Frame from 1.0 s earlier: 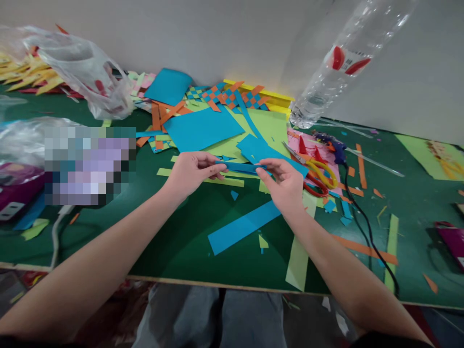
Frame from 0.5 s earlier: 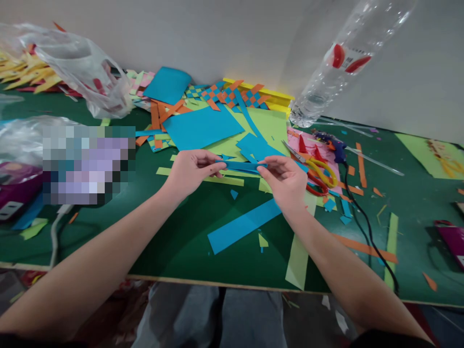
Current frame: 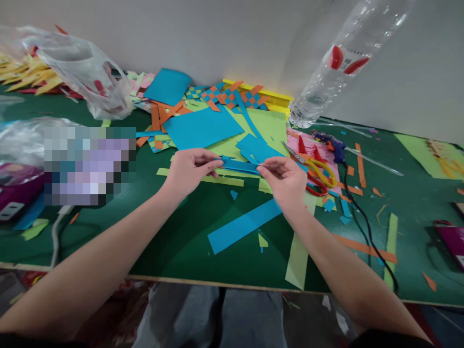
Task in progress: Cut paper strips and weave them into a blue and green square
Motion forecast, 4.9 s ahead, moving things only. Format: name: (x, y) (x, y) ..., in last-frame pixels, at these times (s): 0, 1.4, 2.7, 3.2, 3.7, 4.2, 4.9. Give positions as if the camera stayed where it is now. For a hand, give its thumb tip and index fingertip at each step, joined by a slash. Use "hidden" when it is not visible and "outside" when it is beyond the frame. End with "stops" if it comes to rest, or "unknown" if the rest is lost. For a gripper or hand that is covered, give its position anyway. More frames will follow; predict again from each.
folded blue paper strip: (240, 165) (267, 161) (273, 160) (273, 160) (273, 160) hidden hidden
light green paper strip: (226, 181) (215, 166) (238, 165) (225, 174) (225, 175) (228, 168) (236, 173)
left hand: (222, 164)/(220, 162) (216, 172)/(217, 163) (230, 172)/(224, 144) (215, 149)/(227, 162) (227, 159)/(233, 173) (224, 171)/(230, 161) (233, 178)/(233, 163)
right hand: (259, 168)/(265, 163) (279, 159)/(283, 152) (239, 192)/(235, 161) (241, 195)/(240, 158) (242, 191)/(240, 162) (252, 178)/(255, 160) (250, 175)/(255, 161)

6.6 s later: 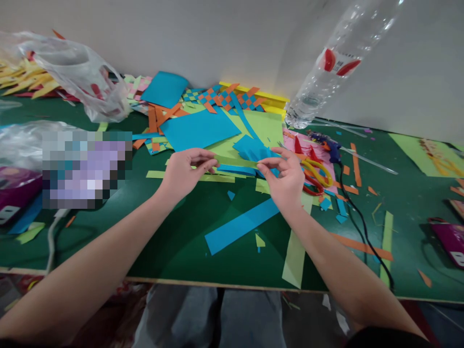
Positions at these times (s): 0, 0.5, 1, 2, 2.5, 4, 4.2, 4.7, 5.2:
light green paper strip: (237, 162) (248, 162) (242, 162) stops
light green paper strip: (220, 179) (219, 176) (230, 174) (230, 173) (235, 166) (226, 173) (226, 171) (225, 163) (224, 161)
left hand: (217, 162)/(216, 158) (213, 173)/(213, 168) (212, 167)/(212, 171) (212, 166)/(213, 171) (214, 165)/(218, 164) (223, 172)/(225, 170) (223, 172)/(225, 170) (221, 168)/(221, 164) (219, 165)/(219, 155)
right hand: (260, 164)/(270, 150) (265, 162)/(279, 147) (247, 178)/(243, 166) (247, 180)/(240, 172) (261, 167)/(261, 160) (242, 185)/(243, 186) (236, 189)/(236, 183) (239, 186)/(236, 180) (254, 171)/(259, 149)

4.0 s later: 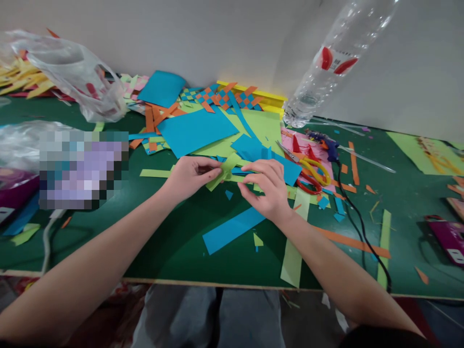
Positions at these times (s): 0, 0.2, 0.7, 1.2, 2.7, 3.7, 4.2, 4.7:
light green paper strip: (223, 172) (224, 171) (223, 162) (221, 160) (231, 168) (234, 164) (234, 164) (245, 161)
left hand: (220, 171)/(223, 169) (221, 171)/(223, 169) (218, 168)/(219, 164) (216, 164)/(216, 155) (222, 169)/(220, 168) (219, 166)/(216, 166) (215, 164)/(216, 165) (211, 160)/(208, 146)
right hand: (240, 184)/(240, 186) (233, 188)/(234, 182) (236, 186)/(233, 179) (252, 170)/(257, 148) (250, 170)/(246, 167) (254, 167)/(258, 158) (252, 168)/(260, 161) (259, 165)/(265, 157)

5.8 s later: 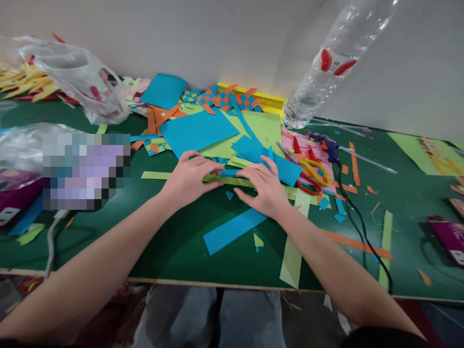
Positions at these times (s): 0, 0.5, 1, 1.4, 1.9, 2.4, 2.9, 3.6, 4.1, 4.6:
light green paper strip: (229, 181) (230, 177) (233, 175) (249, 178) (224, 175) (222, 190) (218, 176) (226, 181) (230, 178) (230, 175)
left hand: (222, 181)/(222, 171) (227, 186)/(229, 176) (229, 183)/(225, 171) (229, 179)/(228, 175) (227, 174)/(231, 169) (220, 164)/(225, 172) (221, 172)/(225, 174) (228, 182)/(223, 192) (226, 171)/(225, 189) (221, 165)/(218, 181)
right hand: (238, 187)/(237, 178) (253, 174)/(246, 176) (260, 168)/(255, 165) (269, 162)/(267, 163) (240, 184)/(247, 197) (233, 202)/(224, 183) (234, 190)/(239, 199) (235, 190)/(249, 201) (236, 185)/(236, 182) (239, 182)/(240, 187)

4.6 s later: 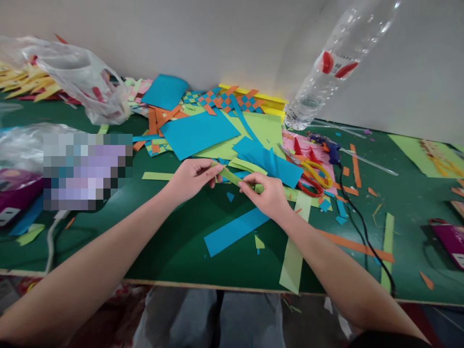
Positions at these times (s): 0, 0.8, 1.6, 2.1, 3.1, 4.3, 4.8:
light green paper strip: (249, 165) (249, 165) (249, 165) (249, 165) (248, 165) (259, 172) (250, 190)
light green paper strip: (232, 177) (228, 169) (231, 164) (238, 188) (212, 149) (226, 160) (218, 152)
left hand: (223, 167)/(219, 182) (212, 157)/(214, 171) (221, 167)/(219, 157) (238, 203)/(244, 181) (214, 164)/(217, 156) (219, 167)/(216, 163) (211, 158)/(210, 147)
right hand: (240, 184)/(241, 189) (244, 179)/(245, 182) (257, 170)/(257, 174) (241, 193)/(246, 201) (259, 173)/(257, 162) (270, 163)/(272, 158) (263, 167)/(264, 159)

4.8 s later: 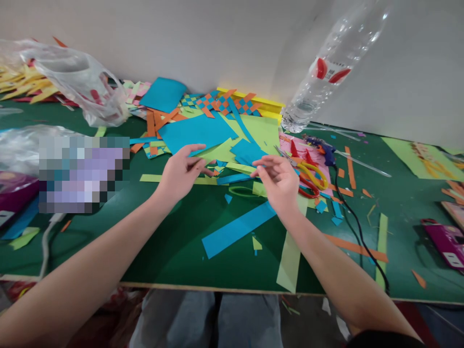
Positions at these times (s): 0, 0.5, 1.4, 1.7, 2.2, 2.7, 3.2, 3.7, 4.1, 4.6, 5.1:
folded blue paper strip: (234, 178) (234, 178) (258, 149) (281, 159) (257, 170) (265, 171) (258, 169) (259, 168) (257, 168) stops
light green paper strip: (216, 155) (219, 157) (223, 160) (229, 165) (229, 171) (227, 170) (230, 174) (230, 177) (231, 180) (230, 181) (219, 177)
left hand: (209, 161)/(207, 149) (213, 165)/(211, 156) (211, 165)/(208, 151) (214, 167)/(213, 164) (213, 168)/(212, 168) (212, 167)/(210, 169) (218, 172)/(216, 172) (221, 176)/(218, 176) (225, 180)/(221, 180) (226, 181)/(222, 180) (221, 175)/(219, 175)
right hand: (259, 169)/(261, 161) (247, 181)/(240, 186) (262, 168)/(258, 163) (261, 169)/(251, 169) (255, 174)/(252, 176) (265, 171)/(259, 175) (270, 166)/(267, 159) (272, 165)/(271, 158) (269, 166)/(269, 160) (267, 167)/(266, 162) (265, 170)/(263, 166)

